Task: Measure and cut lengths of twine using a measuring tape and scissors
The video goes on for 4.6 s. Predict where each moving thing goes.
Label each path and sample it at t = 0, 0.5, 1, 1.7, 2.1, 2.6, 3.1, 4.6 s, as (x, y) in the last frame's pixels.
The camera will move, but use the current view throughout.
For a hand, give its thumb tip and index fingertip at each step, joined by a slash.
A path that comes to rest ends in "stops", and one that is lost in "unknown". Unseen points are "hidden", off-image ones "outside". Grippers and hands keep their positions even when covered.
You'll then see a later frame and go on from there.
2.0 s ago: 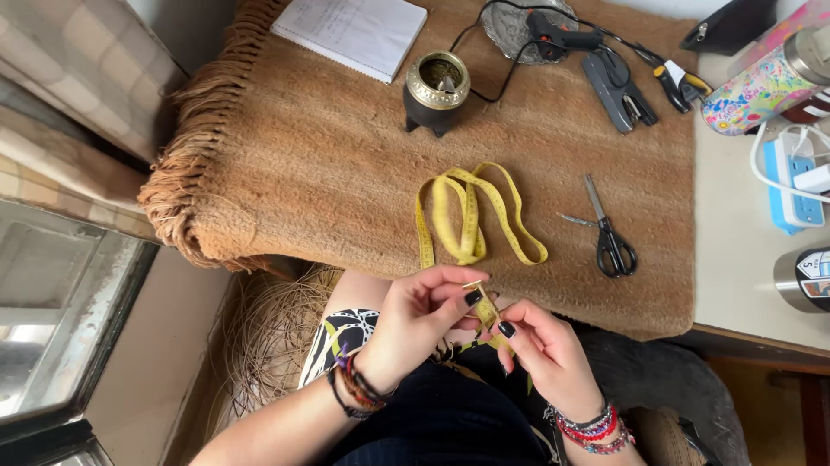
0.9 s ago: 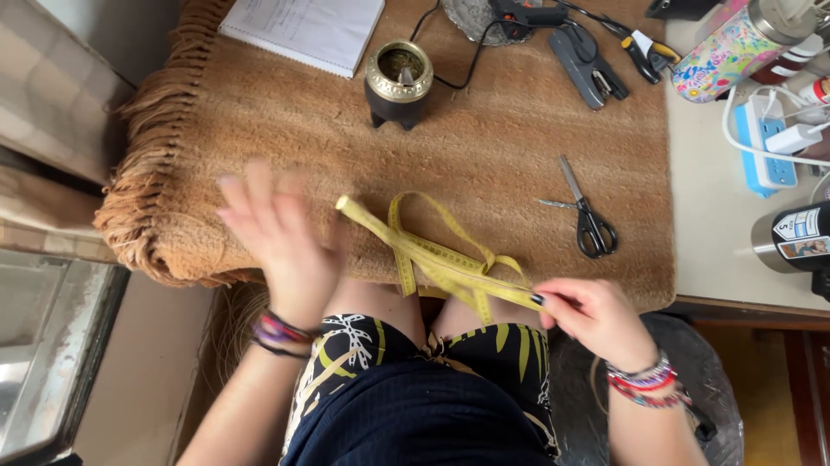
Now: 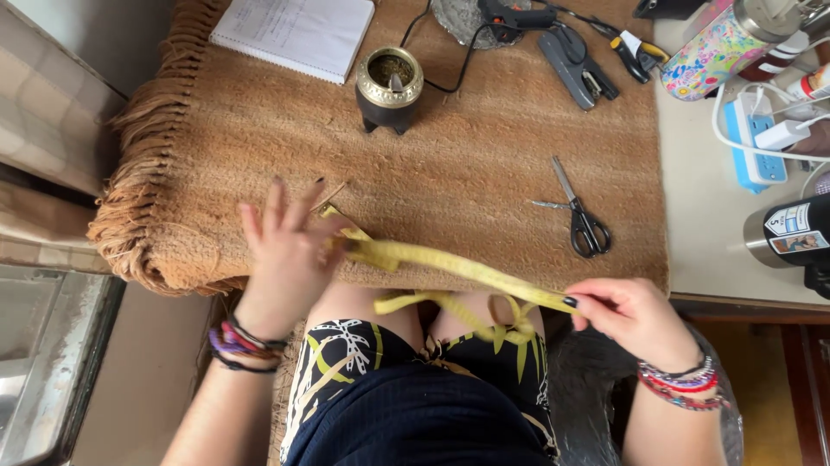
yellow measuring tape: (447, 269) (487, 321) (476, 269) (507, 325) (502, 312) (494, 314) (481, 313) (376, 262)
long tan twine strand: (447, 263) (267, 245) (229, 229) (249, 263) (248, 262) (246, 257) (239, 255) (495, 317)
left hand: (348, 244)/(354, 222) (479, 309)/(471, 306) (385, 245)/(384, 227) (479, 320)/(468, 322) (422, 304)/(411, 308) (381, 302)/(378, 305) (362, 298)/(367, 298) (501, 295)/(512, 300)
right hand: (576, 302)/(562, 301) (513, 312)/(498, 303) (583, 308)/(566, 305) (536, 327)/(520, 320) (577, 325)/(565, 319) (583, 331)/(568, 329) (574, 332)/(562, 329) (512, 292)/(492, 301)

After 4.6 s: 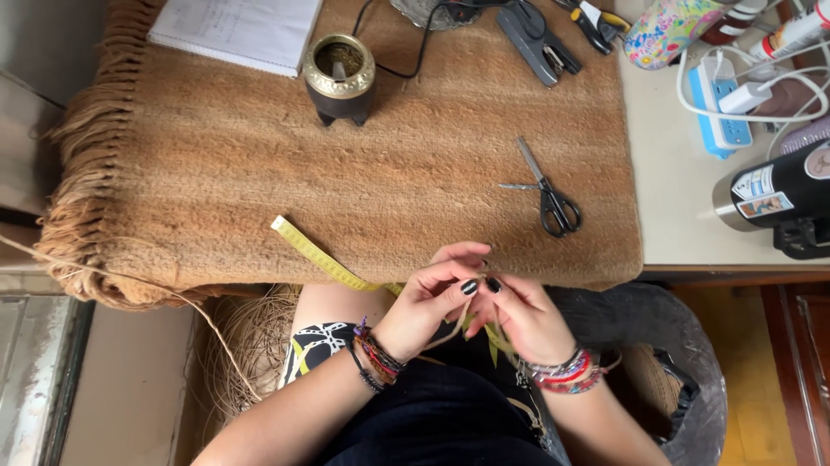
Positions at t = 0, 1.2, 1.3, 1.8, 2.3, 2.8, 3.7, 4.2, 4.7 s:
long tan twine strand: (467, 308) (476, 299) (480, 311) (455, 297) (437, 278) (458, 296) (456, 289) (470, 271) (452, 258)
left hand: (470, 285)/(482, 290) (485, 305)/(472, 255) (474, 310)/(469, 301) (380, 316)/(388, 273) (323, 287)/(335, 278) (408, 300)/(426, 306) (387, 297)/(416, 278) (456, 286)/(447, 298) (454, 272)/(482, 248)
right hand: (482, 281)/(464, 291) (511, 305)/(502, 308) (498, 307)/(489, 310) (550, 299)/(539, 295) (557, 289)/(545, 291) (495, 293)/(482, 291) (505, 289)/(500, 288) (500, 270)/(489, 277) (469, 256)/(483, 253)

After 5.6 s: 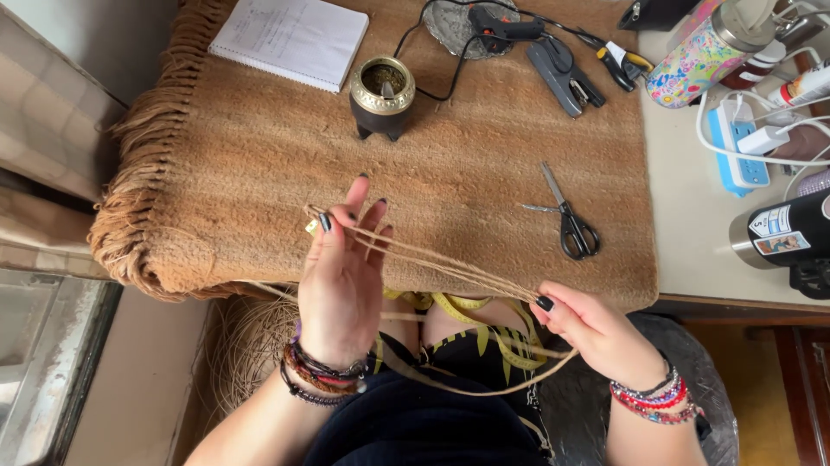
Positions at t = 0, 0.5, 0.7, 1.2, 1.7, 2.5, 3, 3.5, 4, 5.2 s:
yellow measuring tape: (454, 308) (454, 308) (454, 308) (454, 308) (454, 308) (454, 308) (454, 308) (454, 308) (454, 308) (381, 278)
long tan twine strand: (441, 263) (491, 319) (474, 278) (483, 317) (462, 312) (449, 264) (435, 268) (459, 276) (440, 279) (319, 209)
left hand: (333, 221)/(346, 229) (484, 319)/(476, 309) (370, 276)/(389, 272) (468, 312)/(465, 306) (459, 337)/(457, 251) (365, 266)/(380, 264) (344, 275)/(358, 221) (423, 288)/(418, 292) (404, 286)/(400, 290) (332, 241)/(326, 231)
right hand: (546, 306)/(538, 314) (512, 314)/(507, 308) (592, 308)/(573, 291) (495, 318)/(482, 309) (505, 309)/(480, 291) (534, 294)/(513, 275) (514, 290)/(506, 280) (511, 270)/(486, 270) (481, 283)/(469, 281) (391, 221)/(382, 215)

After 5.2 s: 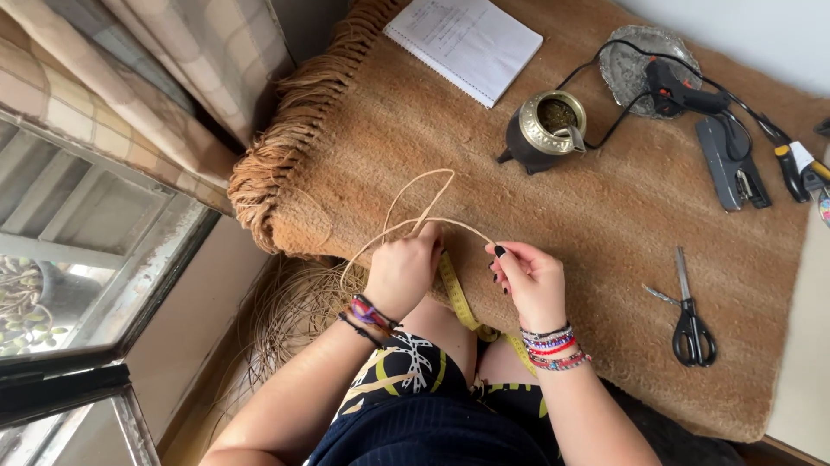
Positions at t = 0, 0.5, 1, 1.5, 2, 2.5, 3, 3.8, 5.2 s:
yellow measuring tape: (460, 300) (525, 332) (558, 354) (552, 340) (553, 316) (590, 389) (580, 323) (518, 266) (560, 313)
long tan twine strand: (434, 217) (470, 260) (492, 296) (470, 271) (540, 294) (583, 354) (576, 315) (593, 348) (566, 314)
left hand: (436, 253)/(432, 241) (517, 317)/(504, 307) (542, 345)/(551, 340) (519, 304)/(524, 306) (470, 228)/(470, 239) (585, 358)/(586, 344) (496, 269)/(511, 260) (587, 348)/(583, 343) (467, 256)/(472, 254)
right hand: (500, 255)/(493, 245) (540, 307)/(534, 293) (572, 348)/(566, 332) (582, 364)/(572, 344) (637, 387)/(625, 376) (586, 361)/(576, 360) (670, 389)/(656, 372) (607, 361)/(591, 348) (669, 386)/(653, 374)

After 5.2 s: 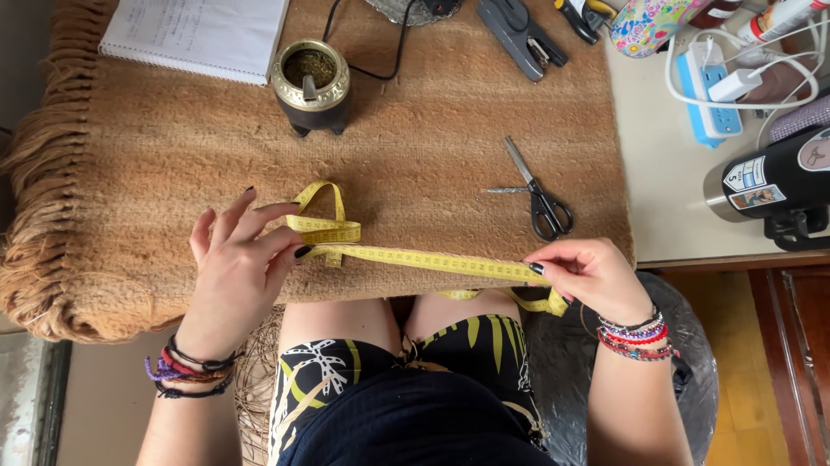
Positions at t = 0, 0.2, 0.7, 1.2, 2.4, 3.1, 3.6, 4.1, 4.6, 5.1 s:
yellow measuring tape: (409, 258) (410, 258) (404, 258) (432, 244) (362, 240) (333, 238) stops
black-handled scissors: (539, 198) (539, 198) (539, 198) (539, 198) (531, 218) (460, 270) stops
long tan twine strand: (421, 254) (423, 256) (417, 255) (447, 257) (468, 246) (465, 244) (467, 248) stops
left hand: (296, 250)/(302, 244) (293, 252)/(295, 248) (282, 247)/(289, 243) (418, 267)/(418, 254) (440, 247)/(442, 243) (427, 250)/(432, 253) (430, 257)/(435, 261) (432, 260)/(438, 264) (436, 257)/(441, 263) (438, 261)/(446, 266)
right hand: (541, 268)/(526, 264) (538, 271)/(521, 265) (534, 272)/(518, 267) (504, 260)/(491, 250) (538, 257)/(547, 221) (453, 299)/(449, 283) stops

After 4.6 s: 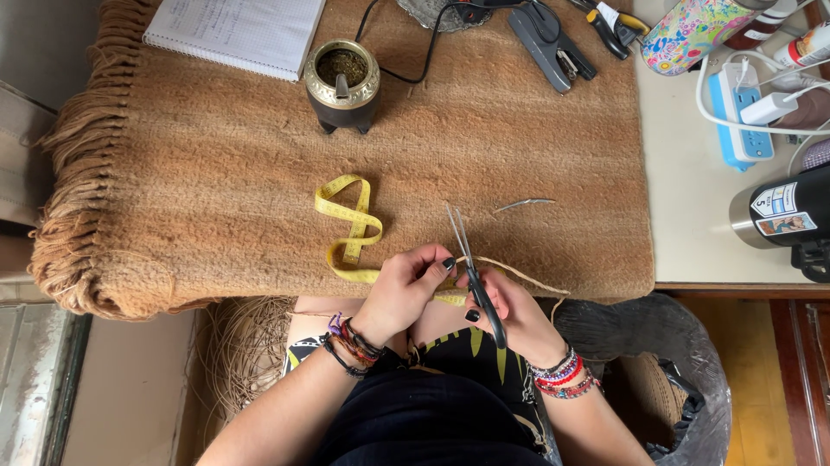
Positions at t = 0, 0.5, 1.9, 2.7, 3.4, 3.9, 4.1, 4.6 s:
yellow measuring tape: (353, 236) (353, 236) (353, 236) (369, 265) (413, 199) (389, 233) stops
black-handled scissors: (473, 277) (473, 278) (543, 207) (546, 214) stops
long tan twine strand: (485, 259) (486, 258) (455, 273) (450, 296) (509, 224) (465, 257) (452, 277) (457, 276)
left hand: (452, 263)/(457, 269) (454, 267)/(462, 272) (451, 262)/(459, 264) (428, 328)/(436, 322) (410, 231)/(430, 209) (423, 263)/(456, 265) (433, 283)/(472, 261) (414, 282)/(404, 258)
right hand: (463, 307)/(461, 288) (465, 307)/(462, 292) (556, 234)/(561, 221) (481, 319)/(481, 308) (488, 243)/(505, 190) (475, 288)/(471, 289) (460, 302)/(457, 304) (458, 301)/(460, 301)

